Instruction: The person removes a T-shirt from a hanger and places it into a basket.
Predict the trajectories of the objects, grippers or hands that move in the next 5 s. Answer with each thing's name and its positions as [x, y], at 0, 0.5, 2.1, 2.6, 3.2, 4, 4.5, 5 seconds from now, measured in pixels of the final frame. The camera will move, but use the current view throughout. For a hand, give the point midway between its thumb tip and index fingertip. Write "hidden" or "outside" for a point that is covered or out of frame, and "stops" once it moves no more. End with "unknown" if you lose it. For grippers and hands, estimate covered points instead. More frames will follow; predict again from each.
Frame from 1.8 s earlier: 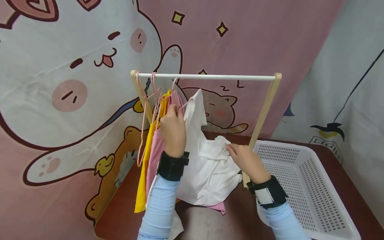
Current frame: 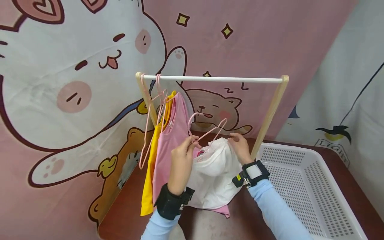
white T-shirt with print: [214, 173] [217, 184] [214, 176] [220, 169] [232, 168] [325, 108] [292, 193] [271, 203]
pink wire hanger: [200, 140] [209, 138] [235, 119] stops
left hand: [198, 141] [205, 141] [208, 158] [218, 181] [227, 176] [313, 147] [296, 202] [215, 146]
right hand: [229, 134] [216, 133] [232, 152] [216, 172] [230, 170] [328, 125] unknown

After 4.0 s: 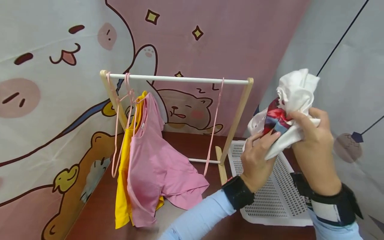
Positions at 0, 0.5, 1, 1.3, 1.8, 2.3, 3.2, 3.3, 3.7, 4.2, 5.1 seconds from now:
white T-shirt with print: [287, 112] [260, 187] [250, 186] stops
pink T-shirt: [157, 167] [157, 167] [157, 167] [157, 167] [162, 176] [163, 171] [172, 169] [174, 169] [172, 171] [170, 186] [171, 191]
pink wire hanger: [134, 112] [134, 112] [134, 112] [132, 107] [138, 99] [155, 128] [155, 153] [154, 153] [153, 145] [161, 138] [187, 122]
left hand: [276, 144] [263, 193] [190, 147] [139, 108] [139, 101] [154, 130] [157, 157] [155, 156] [149, 151] [158, 145] [157, 175]

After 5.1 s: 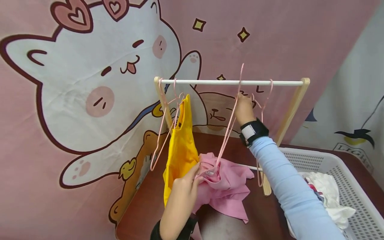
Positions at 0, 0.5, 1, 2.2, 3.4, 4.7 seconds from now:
pink T-shirt: [221, 185] [221, 182] [215, 187] [266, 192] hidden [334, 197]
yellow T-shirt: [181, 148] [181, 148] [181, 148] [181, 148] [181, 148] [191, 166]
left hand: [202, 171] [200, 157] [202, 178] [259, 192] [294, 203] [183, 105]
right hand: [237, 100] [239, 106] [219, 180] [272, 187] unknown

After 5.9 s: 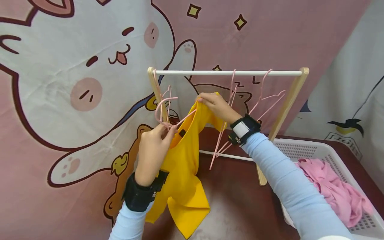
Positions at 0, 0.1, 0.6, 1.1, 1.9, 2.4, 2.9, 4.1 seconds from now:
yellow T-shirt: [183, 167] [183, 163] [178, 156] [190, 169] [195, 191] [192, 189] [191, 190] [226, 190]
pink wire hanger: [177, 125] [176, 126] [158, 126] [182, 119] [203, 118] [206, 122] stops
left hand: [173, 130] [171, 132] [150, 128] [177, 124] [188, 163] [177, 162] [183, 167] [213, 189]
right hand: [197, 100] [201, 92] [207, 92] [189, 110] [209, 91] [213, 102] [192, 192] [217, 186]

